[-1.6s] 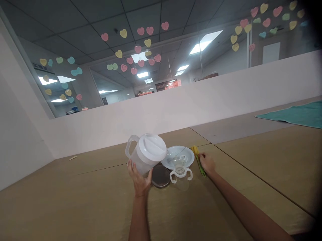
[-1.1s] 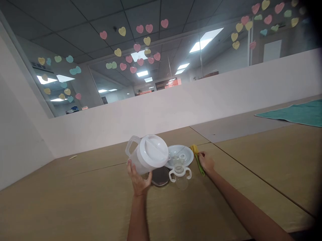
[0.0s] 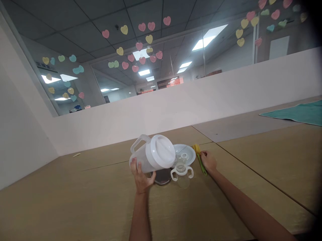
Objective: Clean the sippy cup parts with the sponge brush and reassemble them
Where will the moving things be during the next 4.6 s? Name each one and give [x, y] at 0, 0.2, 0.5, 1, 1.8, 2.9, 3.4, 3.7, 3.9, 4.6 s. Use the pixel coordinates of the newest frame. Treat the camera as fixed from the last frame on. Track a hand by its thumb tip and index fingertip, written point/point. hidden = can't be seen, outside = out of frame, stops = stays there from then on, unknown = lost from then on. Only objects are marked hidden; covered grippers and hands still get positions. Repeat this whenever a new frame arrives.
translucent lidded pitcher: [154, 155] [154, 155] [150, 152] [143, 152] [134, 154] [133, 159] stops
yellow sponge brush with green handle: [200, 159] [200, 159] [200, 159] [200, 159] [200, 159] [200, 159] [198, 152] [198, 153] [198, 155] [186, 142]
straw with white weighted ball: hidden hidden hidden hidden hidden hidden hidden [172, 157] [169, 158] [164, 157]
left hand: [153, 169]/[141, 162] [153, 169]/[141, 162] [153, 165]/[137, 158] [150, 163]/[132, 159] [146, 163]/[125, 164] [161, 158]/[160, 152] [175, 161]/[181, 159] [174, 158]/[175, 155] [171, 158]/[171, 156] [163, 158]/[166, 157]
right hand: [203, 153]/[201, 153] [203, 153]/[201, 153] [202, 153]/[201, 153] [203, 153]/[201, 153] [202, 153]/[201, 153] [200, 154]/[199, 158] [197, 157]/[198, 161] [197, 164]/[197, 162] [200, 164]/[199, 160] [196, 148]/[193, 148]

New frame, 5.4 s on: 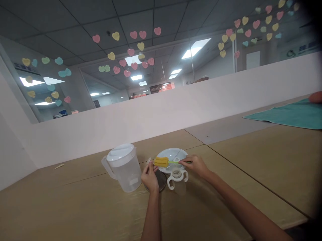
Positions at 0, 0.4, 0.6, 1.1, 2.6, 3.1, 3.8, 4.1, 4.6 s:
yellow sponge brush with green handle: [170, 163] [176, 159] [178, 157] [180, 154] [184, 156] [179, 154] [175, 163] [177, 159] [178, 155]
straw with white weighted ball: [150, 161] [146, 166] [151, 170] [153, 170] hidden hidden hidden hidden [158, 179]
clear plastic cap: [171, 165] [171, 165] [171, 165] [171, 165] [168, 164] [162, 159] [160, 165] [164, 159] [148, 166]
left hand: [151, 162]/[151, 161] [144, 164]/[145, 163] [148, 163]/[148, 165] [155, 172]/[153, 169] [165, 166]/[164, 158] [164, 164]/[160, 156] [158, 161]/[161, 160] [165, 163]/[161, 155] [151, 164]/[146, 160]
right hand: [180, 162]/[179, 164] [184, 158]/[184, 160] [186, 156]/[186, 158] [187, 155]/[187, 157] [192, 148]/[201, 159] [190, 149]/[200, 158] [184, 159]/[189, 163] [186, 154]/[192, 161] [189, 151]/[196, 160]

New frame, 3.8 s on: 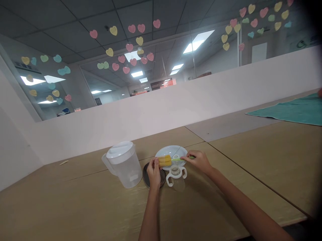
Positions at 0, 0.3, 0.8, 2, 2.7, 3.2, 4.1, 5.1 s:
yellow sponge brush with green handle: [173, 160] [175, 156] [177, 152] [181, 147] [179, 153] [177, 155] [181, 154] [182, 159]
clear plastic cap: [159, 162] [162, 157] [147, 163] [148, 168] stops
clear silicone spout: hidden hidden hidden [175, 159] [157, 158] [153, 162] hidden hidden
left hand: [157, 158]/[160, 158] [163, 160]/[160, 152] [150, 161]/[146, 157] [175, 163]/[175, 160] [160, 157]/[160, 157] [152, 164]/[152, 164] [151, 176]/[154, 171] [153, 168]/[158, 166]
right hand: [183, 156]/[188, 160] [185, 151]/[190, 158] [187, 148]/[194, 157] [192, 145]/[197, 154] [192, 149]/[194, 157] [190, 151]/[193, 160] [190, 149]/[196, 156] [191, 151]/[193, 157]

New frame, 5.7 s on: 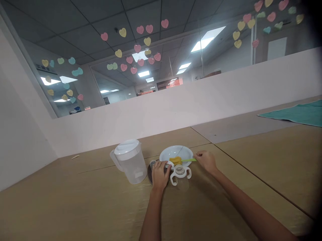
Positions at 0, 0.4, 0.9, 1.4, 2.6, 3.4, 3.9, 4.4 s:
yellow sponge brush with green handle: [183, 161] [182, 157] [180, 156] [182, 155] [183, 153] [185, 150] [184, 156] [178, 161]
clear sippy cup with white handles: [181, 177] [181, 177] [181, 177] [181, 177] [181, 177] [197, 178] [161, 164] [162, 164]
white screw collar ring: [170, 165] [166, 164] [166, 162] [158, 160] hidden [155, 175] stops
left hand: [169, 165]/[169, 162] [168, 165]/[163, 160] [167, 166]/[163, 158] [160, 163]/[159, 161] [167, 167]/[165, 161] [203, 186]/[193, 167] [169, 164]/[159, 159] [166, 166]/[168, 160]
right hand: [197, 155]/[200, 162] [197, 153]/[201, 159] [196, 153]/[200, 160] [197, 152]/[201, 159] [199, 150]/[202, 158] [201, 149]/[204, 157] [195, 148]/[204, 156] [193, 151]/[198, 161]

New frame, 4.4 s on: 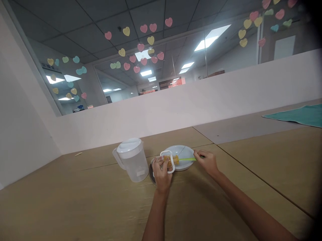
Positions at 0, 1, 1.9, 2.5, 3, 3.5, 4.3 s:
yellow sponge brush with green handle: [180, 160] [198, 152] [202, 169] stops
clear sippy cup with white handles: [164, 163] [160, 161] [185, 175] [187, 176] stops
clear silicone spout: hidden hidden hidden hidden hidden [157, 163] [169, 144]
thin wire straw brush: [176, 158] [176, 158] [176, 158] [174, 159] [176, 150] [172, 130] hidden
left hand: [168, 166]/[170, 160] [165, 161]/[156, 157] [190, 181]/[182, 169] [161, 169]/[162, 165] [165, 170]/[165, 172] [158, 163]/[158, 160] [168, 153]/[170, 150]
right hand: [195, 151]/[200, 161] [207, 152]/[208, 159] [199, 161]/[207, 166] [178, 157]/[175, 155] [180, 148]/[176, 149] [181, 140]/[174, 137] [169, 143]/[170, 141]

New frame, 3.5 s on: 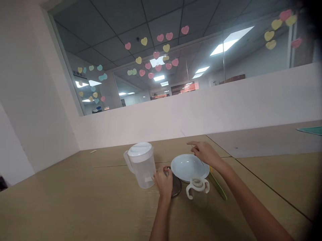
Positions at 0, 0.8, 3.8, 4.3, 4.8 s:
clear silicone spout: [167, 171] [180, 152] hidden hidden [193, 142]
thin wire straw brush: [186, 139] hidden hidden hidden [202, 136]
left hand: [167, 170]/[168, 167] [179, 162]/[181, 158] unknown
right hand: [194, 148]/[187, 145] [181, 151]/[181, 149] unknown

